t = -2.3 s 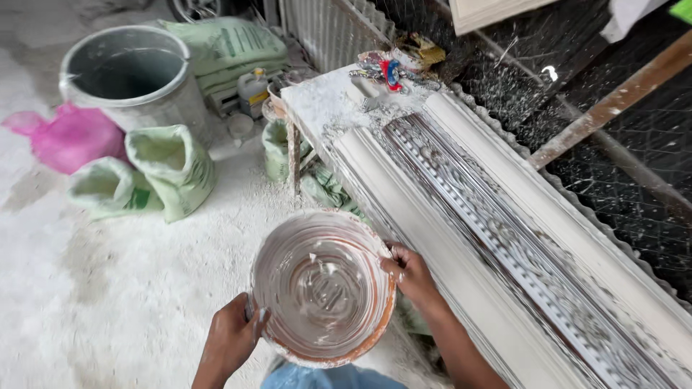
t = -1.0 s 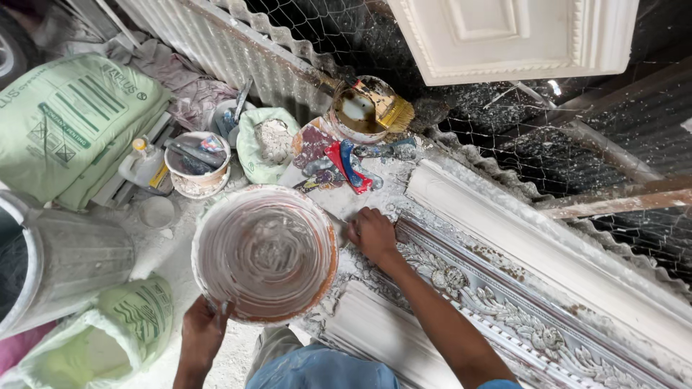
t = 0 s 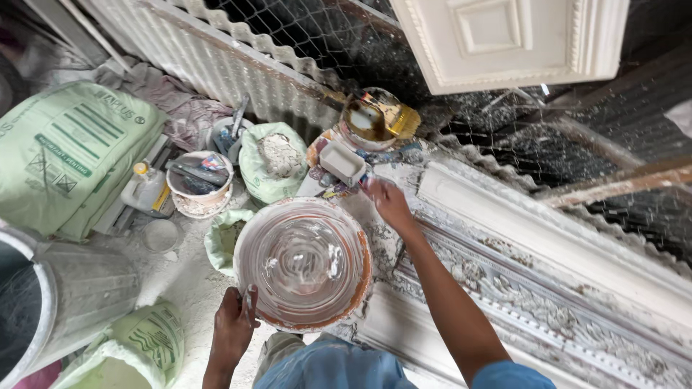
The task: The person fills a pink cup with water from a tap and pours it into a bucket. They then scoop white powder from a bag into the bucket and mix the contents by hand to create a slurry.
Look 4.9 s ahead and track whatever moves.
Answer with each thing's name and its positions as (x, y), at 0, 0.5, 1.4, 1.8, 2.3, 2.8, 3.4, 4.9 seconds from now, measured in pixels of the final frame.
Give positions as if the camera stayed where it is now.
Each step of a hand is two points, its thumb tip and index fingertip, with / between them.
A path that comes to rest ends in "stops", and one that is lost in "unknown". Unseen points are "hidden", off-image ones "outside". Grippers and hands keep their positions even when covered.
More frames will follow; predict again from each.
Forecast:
plaster-coated orange bucket: (303, 263) (316, 259) (378, 215) (396, 207) stops
open green bag of white powder: (124, 354) (124, 354) (124, 354) (124, 354) (124, 354) (144, 370) outside (270, 269)
left hand: (254, 287)/(249, 306) (265, 276)/(262, 282) (335, 228)/(332, 236) (271, 280)/(272, 276) outside (102, 387)/outside outside/(51, 379) (247, 379)/(216, 386)
right hand: (372, 181)/(367, 187) (372, 231)/(374, 236) (427, 191)/(429, 198) (392, 188)/(388, 172) (196, 324)/(197, 308) (114, 353)/(130, 336) (149, 362)/(159, 341) (337, 162)/(317, 147)

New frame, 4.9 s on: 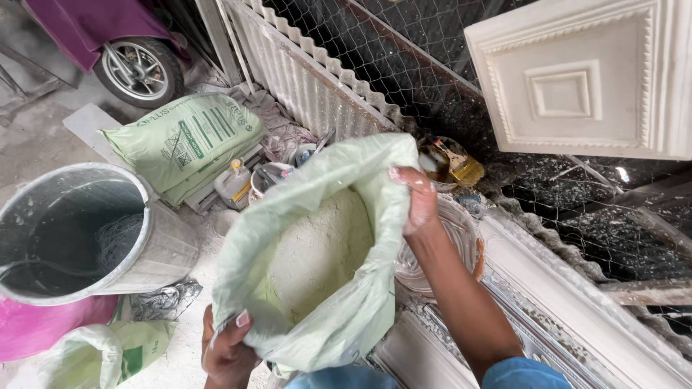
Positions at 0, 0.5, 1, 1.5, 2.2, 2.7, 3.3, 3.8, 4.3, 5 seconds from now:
open green bag of white powder: (316, 254) (324, 264) (320, 265) (323, 266) (350, 286) (323, 292) (319, 286) (319, 289) (319, 295) (321, 287)
left hand: (270, 331)/(248, 320) (245, 282)/(228, 265) (241, 288)/(256, 283) (327, 212)/(320, 212) (297, 272)/(278, 225) (280, 279)/(273, 233) (268, 253)/(256, 208) (275, 254)/(265, 210) (255, 268)/(250, 229) (280, 216)/(279, 194)
right hand: (399, 171)/(386, 157) (355, 171)/(369, 139) (364, 144)/(358, 157) (378, 246)/(387, 232) (348, 277)/(339, 270) (353, 244)/(363, 236) (323, 263)/(334, 249) (308, 287)/(314, 283) (336, 272)/(315, 277) (329, 233)/(304, 236)

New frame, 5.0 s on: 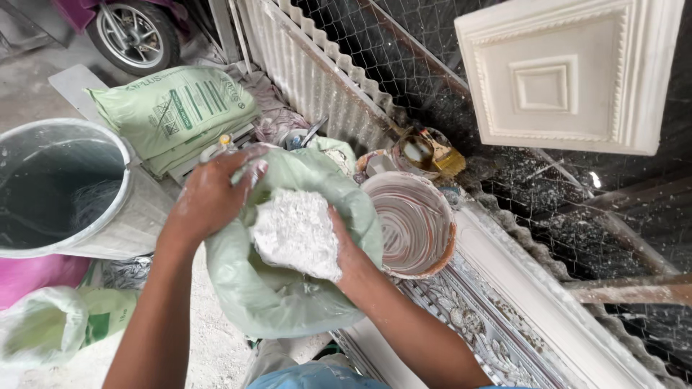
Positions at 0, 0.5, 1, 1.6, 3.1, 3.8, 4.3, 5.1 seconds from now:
left hand: (257, 167)/(258, 148) (260, 164)/(257, 161) (258, 173)/(255, 161) (243, 232)/(228, 175) (272, 183)/(267, 163) (273, 170)/(262, 154) (254, 185)/(243, 166) (259, 175)/(254, 154)
right hand: (306, 198)/(281, 197) (423, 163)/(400, 153) (416, 201)/(417, 211) (301, 248)/(298, 233) (327, 206)/(296, 205) (418, 205)/(410, 210) (294, 253)/(291, 236) (312, 279)/(303, 285)

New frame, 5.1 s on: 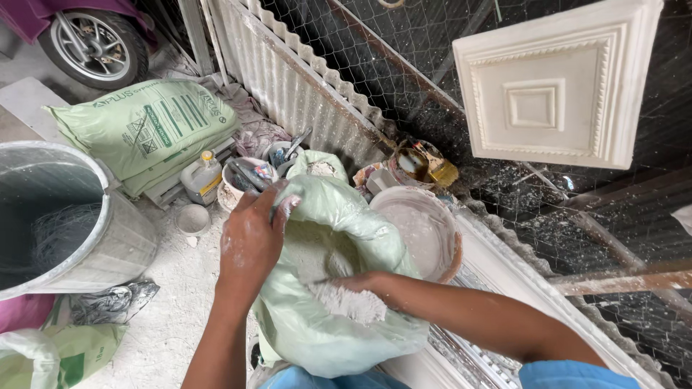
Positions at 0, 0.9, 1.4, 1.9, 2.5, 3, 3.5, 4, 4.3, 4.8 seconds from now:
left hand: (289, 203)/(281, 182) (286, 189)/(279, 191) (286, 195)/(274, 185) (277, 229)/(252, 211) (297, 251)/(287, 253) (293, 231)/(287, 235) (293, 215)/(284, 214) (324, 197)/(321, 176) (313, 191)/(308, 184) (309, 198)/(304, 185)
right hand: (324, 298)/(313, 305) (433, 208)/(411, 203) (422, 220)/(416, 222) (376, 238)/(385, 226) (325, 261)/(332, 251) (312, 276)/(322, 275) (322, 260)/(307, 270) (333, 237)/(315, 240) (391, 214)/(365, 218) (419, 215)/(412, 215)

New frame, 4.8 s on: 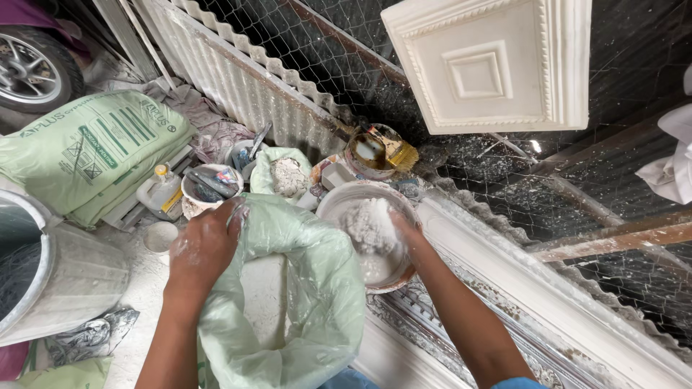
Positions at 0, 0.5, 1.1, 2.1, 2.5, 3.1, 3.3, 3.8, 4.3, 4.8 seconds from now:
open green bag of white powder: (279, 292) (278, 302) (269, 309) (281, 300) (284, 298) (283, 299) (281, 305) (273, 304) (277, 305) (284, 302)
left hand: (241, 217)/(236, 202) (237, 250)/(196, 207) (230, 249)/(224, 211) (231, 232)/(235, 206) (228, 235)/(231, 209) (240, 237)/(226, 210) (237, 246)/(222, 215) (224, 246)/(211, 219) (229, 244)/(218, 219) (238, 235)/(230, 211)
right hand: (382, 205)/(378, 205) (353, 219)/(354, 214) (285, 322)/(277, 309) (284, 303)/(282, 298) (382, 206)/(368, 204) (374, 213)/(376, 207) (293, 292)/(296, 283) (280, 316)/(287, 305) (269, 319)/(273, 321) (288, 248)/(268, 266)

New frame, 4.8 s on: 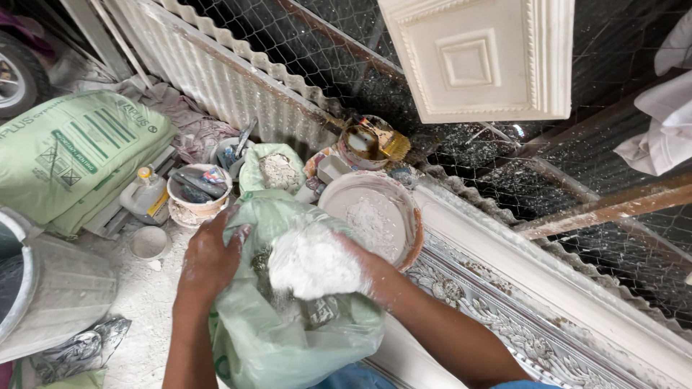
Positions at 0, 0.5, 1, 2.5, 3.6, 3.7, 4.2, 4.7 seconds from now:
left hand: (244, 229)/(234, 205) (240, 233)/(226, 211) (241, 231)/(227, 209) (234, 235)/(219, 213) (230, 245)/(226, 216) (229, 244)/(230, 213) (230, 229)/(233, 211) (225, 229)/(228, 210)
right hand: (299, 237)/(278, 257) (377, 190)/(370, 198) (370, 210)/(376, 204) (282, 323)/(276, 315) (278, 306)/(267, 319) (270, 294)/(252, 307) (342, 216)/(319, 215) (378, 201)/(374, 194)

